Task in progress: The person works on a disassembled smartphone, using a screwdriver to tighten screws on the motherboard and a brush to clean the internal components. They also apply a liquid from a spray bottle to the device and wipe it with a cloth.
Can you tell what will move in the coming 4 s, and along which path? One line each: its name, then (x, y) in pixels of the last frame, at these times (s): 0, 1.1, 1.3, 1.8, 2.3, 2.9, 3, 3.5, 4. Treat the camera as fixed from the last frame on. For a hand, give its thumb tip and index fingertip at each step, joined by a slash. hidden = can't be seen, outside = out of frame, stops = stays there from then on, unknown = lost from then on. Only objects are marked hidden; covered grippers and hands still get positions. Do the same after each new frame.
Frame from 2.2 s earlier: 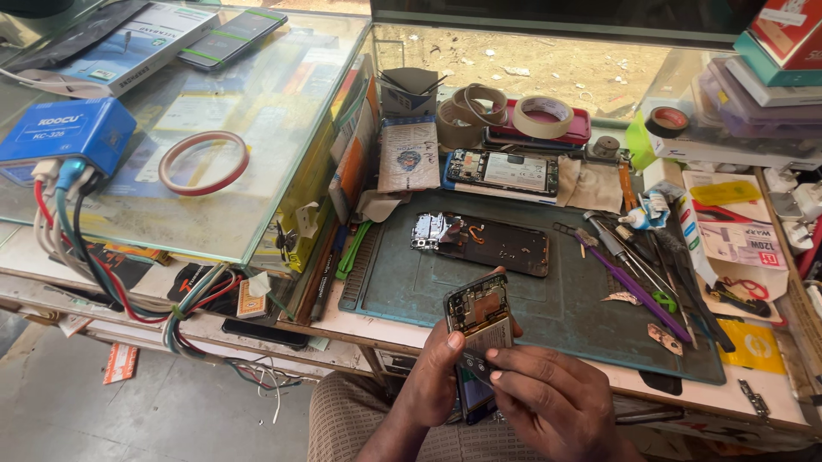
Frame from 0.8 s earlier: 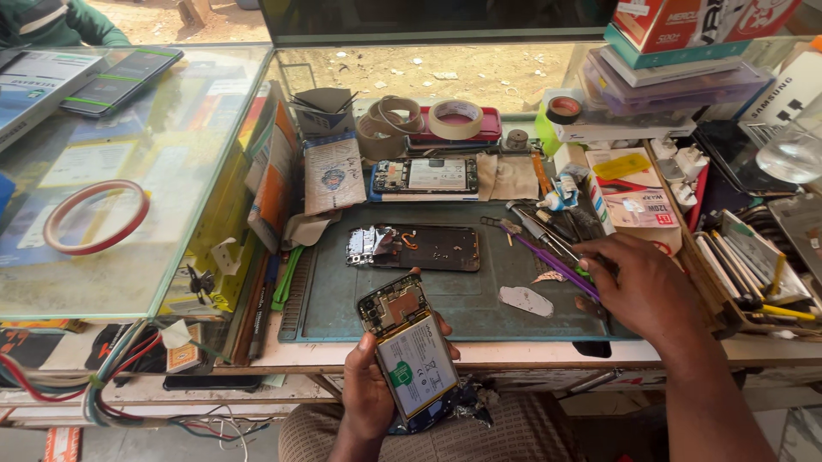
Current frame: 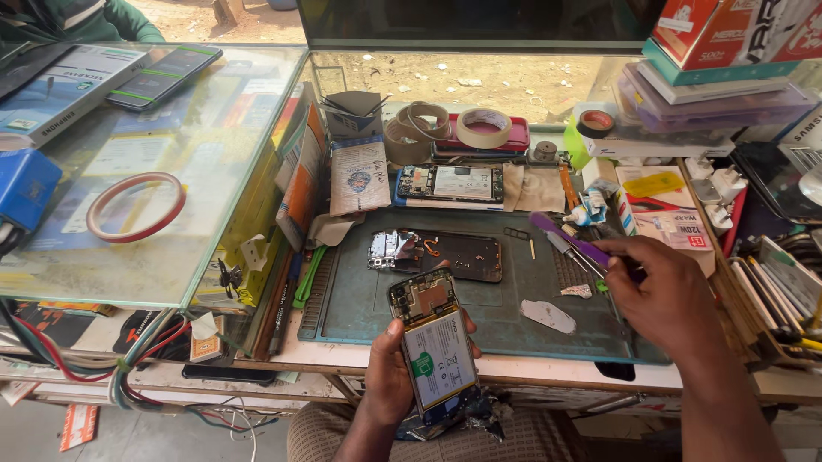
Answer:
purple cleaning brush: (581, 246) (493, 312) (482, 317) (479, 321) (483, 315) (478, 315) (491, 306) (515, 303) (509, 308)
left hand: (393, 319)/(456, 301) (412, 324)/(456, 283) (410, 321)/(459, 287) (407, 323)/(475, 326) (405, 323)/(455, 292) (408, 321)/(459, 296) (407, 321)/(459, 296) (405, 321)/(453, 280) (408, 323)/(455, 282)
right hand: (606, 263)/(599, 243) (507, 326)/(493, 303) (506, 327)/(492, 305) (500, 328)/(490, 304) (501, 323)/(489, 301) (499, 324)/(487, 300) (503, 321)/(494, 300) (530, 312)/(522, 297) (528, 316)/(521, 301)

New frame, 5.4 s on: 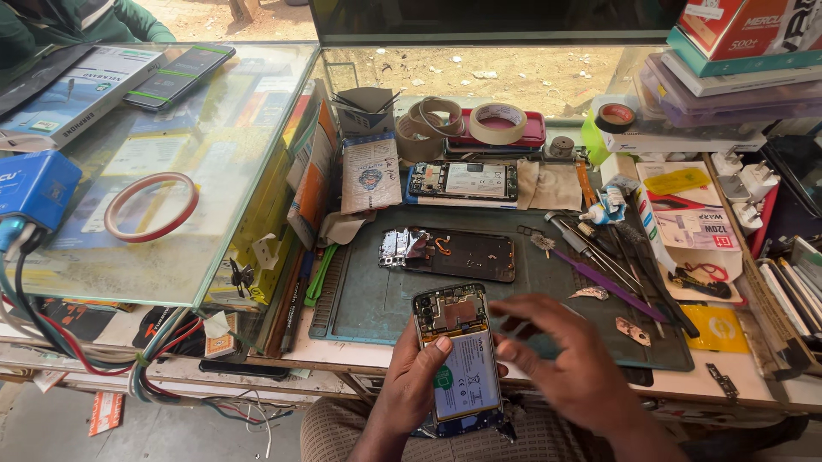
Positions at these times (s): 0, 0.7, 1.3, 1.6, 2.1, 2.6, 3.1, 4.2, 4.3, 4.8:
opened smartphone with exposed white battery: (459, 359) (470, 354) (475, 357) (475, 358) (480, 355) (478, 354) (477, 355) (481, 360) stops
left hand: (443, 338)/(460, 312) (428, 354)/(457, 322) (440, 342)/(463, 326) (442, 341)/(465, 326) (447, 338)/(473, 333) (456, 338)/(474, 324) (459, 337)/(469, 334) (461, 350)/(464, 348) stops
right hand: (505, 342)/(504, 305) (485, 372)/(495, 334) (491, 370)/(500, 334) (492, 371)/(503, 334) (495, 369)/(505, 334) (496, 365)/(504, 332) (494, 367)/(499, 333) (503, 358)/(487, 344) stops

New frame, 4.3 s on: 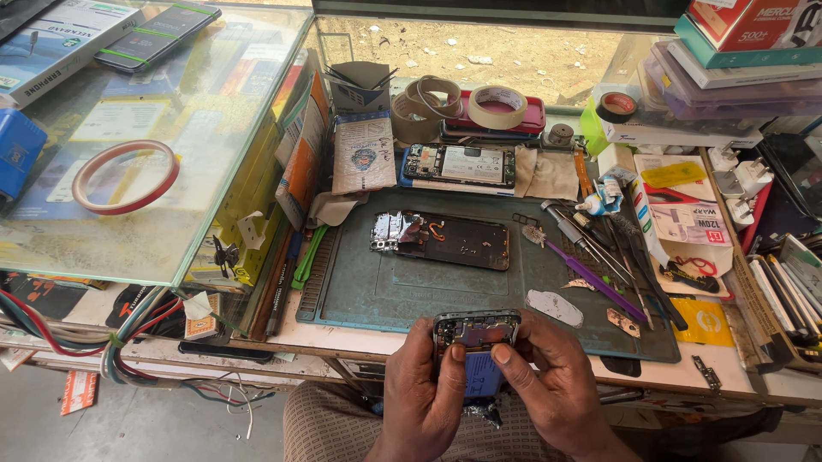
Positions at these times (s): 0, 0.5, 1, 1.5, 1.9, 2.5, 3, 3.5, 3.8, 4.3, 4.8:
opened smartphone with exposed white battery: (477, 355) (477, 357) (474, 357) (479, 357) (472, 355) (441, 332) (438, 359) (433, 346) (414, 309) (435, 308) (433, 307)
left hand: (457, 346)/(461, 341) (459, 347)/(460, 336) (458, 344)/(460, 339) (459, 347)/(462, 340) (456, 338)/(462, 336) (411, 316)/(422, 301) (392, 385)/(421, 279) (388, 323)/(395, 276) (400, 279)/(382, 249) (447, 281)/(409, 244) (452, 281)/(411, 244)
right hand: (500, 352)/(483, 339) (498, 350)/(482, 340) (484, 354)/(476, 337) (491, 352)/(481, 339) (486, 346)/(475, 333) (441, 402)/(484, 291) (465, 435)/(471, 305) (470, 397)/(446, 335) (461, 360)/(453, 326) (467, 323)/(460, 312) (468, 322)/(463, 315)

